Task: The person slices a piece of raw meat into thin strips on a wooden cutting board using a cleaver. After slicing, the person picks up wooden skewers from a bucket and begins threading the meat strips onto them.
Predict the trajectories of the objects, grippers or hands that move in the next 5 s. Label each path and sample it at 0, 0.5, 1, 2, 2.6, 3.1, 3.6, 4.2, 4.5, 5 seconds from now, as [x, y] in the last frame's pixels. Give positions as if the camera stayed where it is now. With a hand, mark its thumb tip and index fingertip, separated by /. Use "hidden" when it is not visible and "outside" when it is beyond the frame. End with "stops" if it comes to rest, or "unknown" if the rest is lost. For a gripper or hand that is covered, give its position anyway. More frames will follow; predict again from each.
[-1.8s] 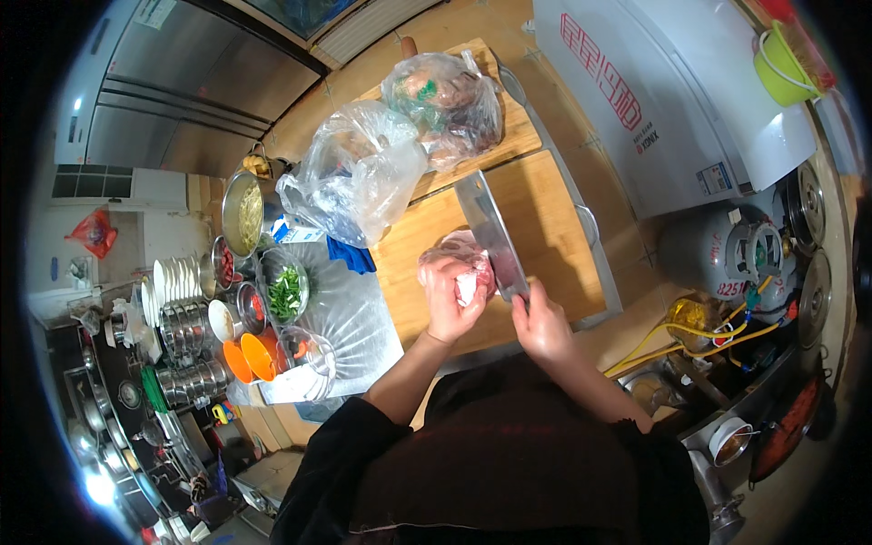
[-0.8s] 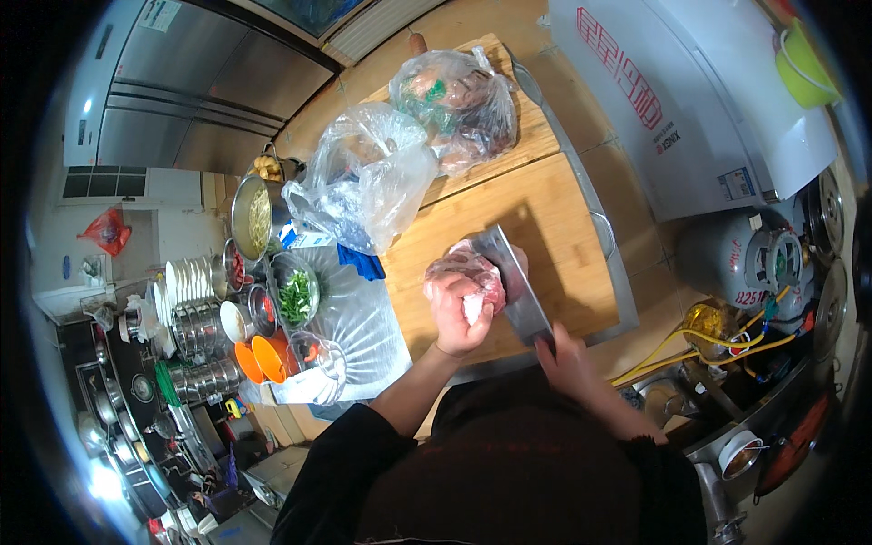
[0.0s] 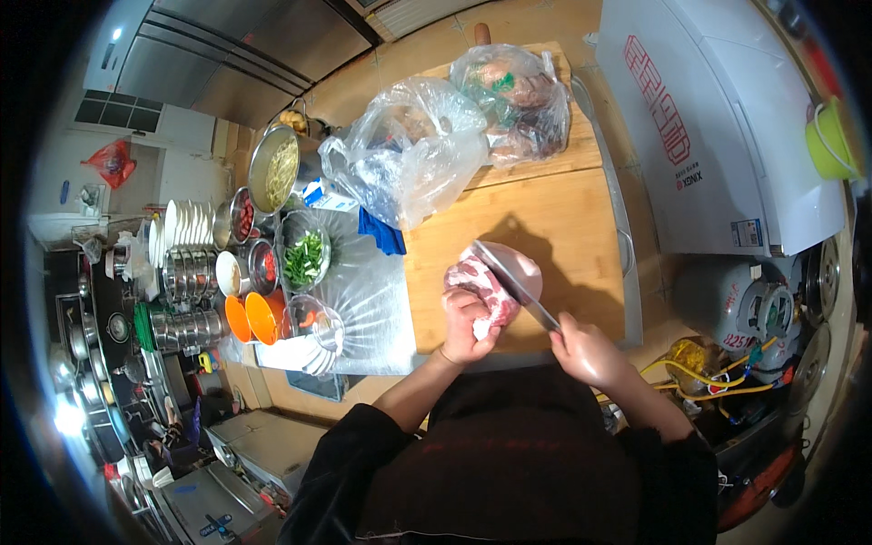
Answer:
steel cleaver: [515, 285] [523, 284] [602, 304] [544, 279] [532, 271] [543, 277] [540, 283] [535, 291] [530, 279] [529, 285]
large chunk of raw pork: [488, 283] [475, 301] [490, 296] [535, 256] [531, 252] [531, 252] [531, 252] [526, 266] stops
left hand: [497, 324]/[486, 312] [492, 341]/[481, 328] [510, 279]/[517, 244] [504, 272]/[480, 253] [506, 272]/[485, 257] [505, 273]/[487, 259] [500, 276]/[485, 258] [493, 309]/[489, 292] [496, 308]/[483, 293] [501, 299]/[483, 285]
right hand: [549, 332]/[555, 327] [571, 345]/[581, 335] [605, 367]/[605, 361] [588, 336]/[599, 332] [586, 305]/[591, 301] [591, 310]/[594, 305] [590, 317]/[590, 309] [597, 328]/[603, 321] [586, 318]/[595, 311] [590, 316]/[597, 309]

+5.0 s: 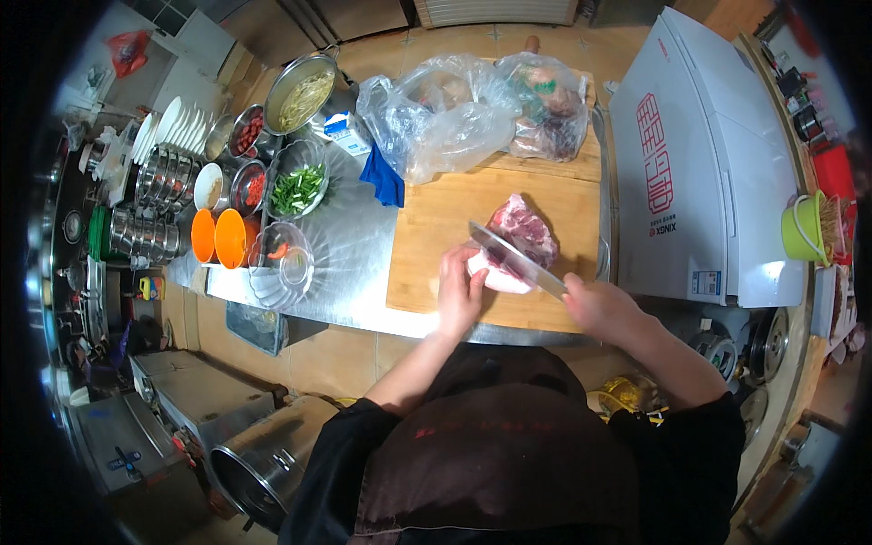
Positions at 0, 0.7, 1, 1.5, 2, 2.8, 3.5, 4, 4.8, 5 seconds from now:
steel cleaver: [516, 260] [476, 220] [497, 243] [493, 242] [523, 262] [543, 276] [486, 253] [486, 249] [490, 257] [460, 253]
fatty slab of raw pork: hidden hidden hidden [500, 260] [490, 278] [479, 278] [451, 262] [451, 261] [453, 272] [451, 270]
left hand: [486, 269]/[473, 252] [491, 255]/[480, 239] [492, 257]/[481, 241] [489, 259]/[479, 241] [468, 296]/[458, 280] [463, 280]/[458, 255] [442, 265]/[433, 255] [441, 267]/[434, 261] stops
right hand: [567, 300]/[573, 296] [526, 266]/[525, 261] [548, 288]/[546, 279] [543, 287]/[544, 278] [555, 307]/[559, 302] [570, 331]/[576, 316] [523, 295]/[527, 297] [529, 272]/[536, 270] [530, 273]/[542, 274] [504, 274]/[514, 273]

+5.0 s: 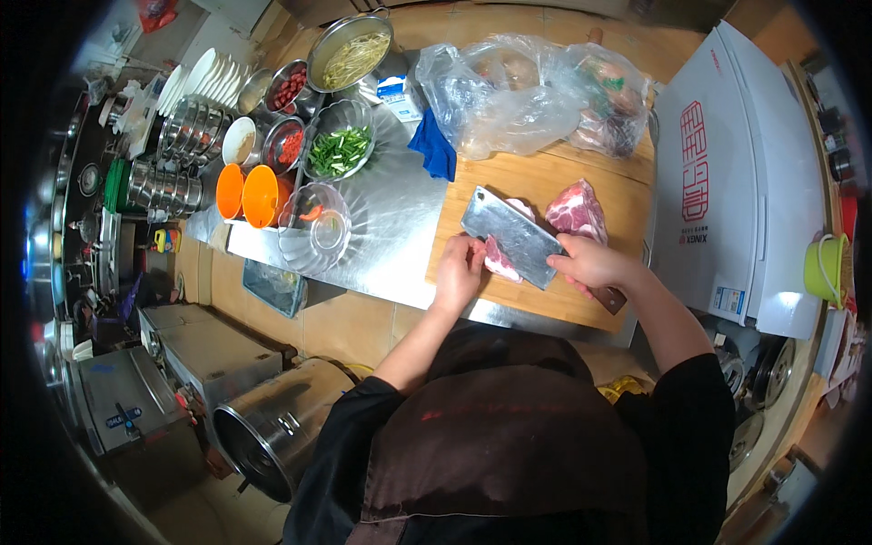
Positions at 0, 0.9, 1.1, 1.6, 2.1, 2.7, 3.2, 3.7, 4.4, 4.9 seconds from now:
steel cleaver: [511, 237] [573, 245] [561, 261] [533, 276] [530, 280] [510, 292] [595, 288] [573, 268] [597, 259] [643, 309]
fatty slab of raw pork: [501, 253] [509, 239] [504, 238] [481, 236] [479, 236] [506, 247] [506, 247] [498, 263] [464, 118] [498, 99]
small scrap of raw pork: hidden hidden hidden hidden hidden [456, 228] [531, 188] stops
left hand: [484, 251]/[478, 247] [490, 259]/[496, 238] [490, 262]/[490, 239] [490, 261]/[484, 257] [487, 262]/[480, 260] [458, 234]/[452, 233] [493, 206]/[481, 184] [476, 262]/[468, 238] [435, 133]/[424, 107] [487, 111]/[470, 87]
right hand: [554, 264]/[562, 265] [595, 300]/[598, 303] [575, 321]/[577, 319] [550, 324]/[557, 325] [551, 319]/[551, 313] [548, 338]/[549, 331] [599, 347]/[599, 343] [574, 331]/[576, 333] [586, 324]/[587, 325] [609, 358]/[609, 359]

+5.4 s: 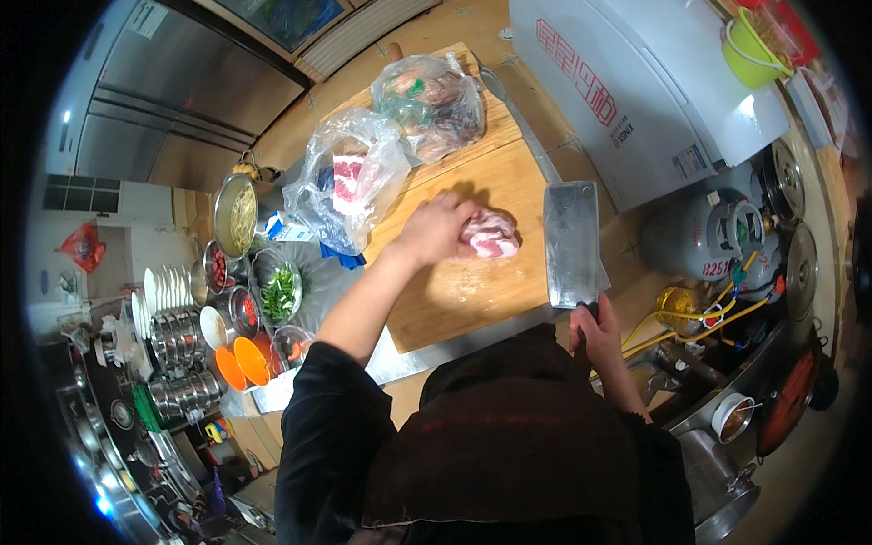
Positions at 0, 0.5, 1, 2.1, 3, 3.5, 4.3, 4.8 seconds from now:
steel cleaver: [572, 244] [524, 270] [508, 276] [499, 237] [522, 262] [511, 265] [496, 251] [517, 224]
large chunk of raw pork: [488, 233] [482, 256] [489, 259] [484, 253] [471, 270] [472, 270] [468, 270] [460, 282]
left hand: [473, 255]/[475, 213] [487, 280]/[487, 255] [494, 280]/[495, 259] [490, 278]/[491, 256] [469, 270]/[460, 247] [469, 276]/[463, 253] [466, 274]/[457, 254] [457, 262]/[451, 243]
right hand: [577, 309]/[579, 306] [554, 336]/[559, 306] [539, 344]/[544, 321] [518, 297]/[527, 291] [540, 312]/[550, 310] [538, 314]/[548, 311] [519, 294]/[526, 294] [550, 281]/[557, 280]

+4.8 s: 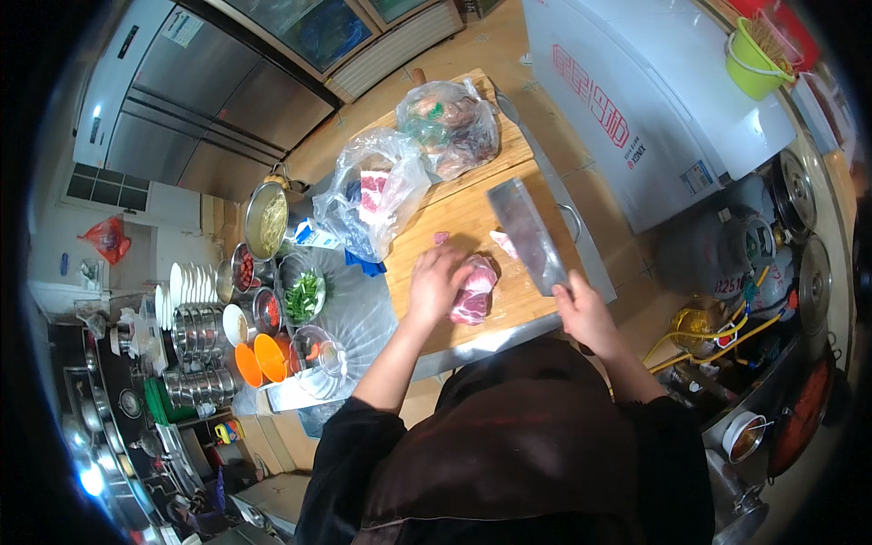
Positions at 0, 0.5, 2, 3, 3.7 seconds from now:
steel cleaver: [526, 236] [589, 263] [522, 261] [479, 263] [502, 275]
large chunk of raw pork: [473, 289] [473, 292] [490, 273] [499, 264] [502, 263]
thin strip of pork fat: [501, 244] [470, 213] [359, 184] stops
left hand: [471, 272]/[466, 253] [467, 217]/[466, 207] [491, 303]/[480, 286] [490, 300]/[484, 279] [492, 301]/[489, 283]
right hand: [556, 290]/[563, 289] [594, 310]/[592, 308] [554, 326]/[560, 302] [525, 309]/[532, 305] [533, 313]/[539, 310]

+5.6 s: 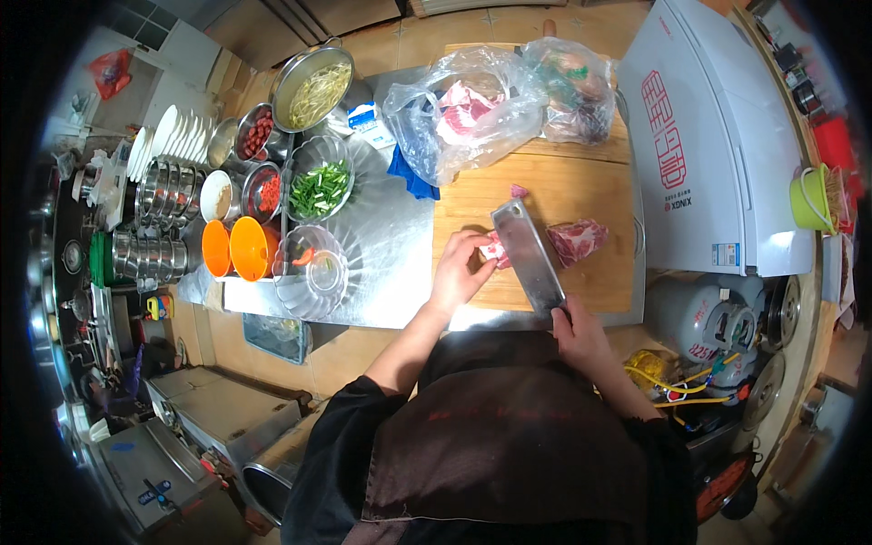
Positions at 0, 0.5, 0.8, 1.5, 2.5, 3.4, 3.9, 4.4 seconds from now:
steel cleaver: [527, 256] [526, 267] [511, 240] [509, 262] [582, 264] [515, 241] [516, 250] [506, 255]
small chunk of raw pork: [496, 251] [491, 248] [485, 250] [480, 251] [504, 244] [491, 247] [488, 245] [479, 243]
left hand: [493, 262]/[486, 242] [485, 261]/[482, 244] [481, 257]/[477, 244] [485, 260]/[477, 254] [454, 143]/[450, 131] [481, 245]/[480, 240] stops
right hand: [554, 312]/[560, 309] [546, 314]/[549, 322] [532, 284]/[528, 287] [524, 296]/[526, 299] [584, 322]/[585, 321] [537, 285]/[542, 288] [534, 288]/[536, 292] [526, 301]/[531, 305]

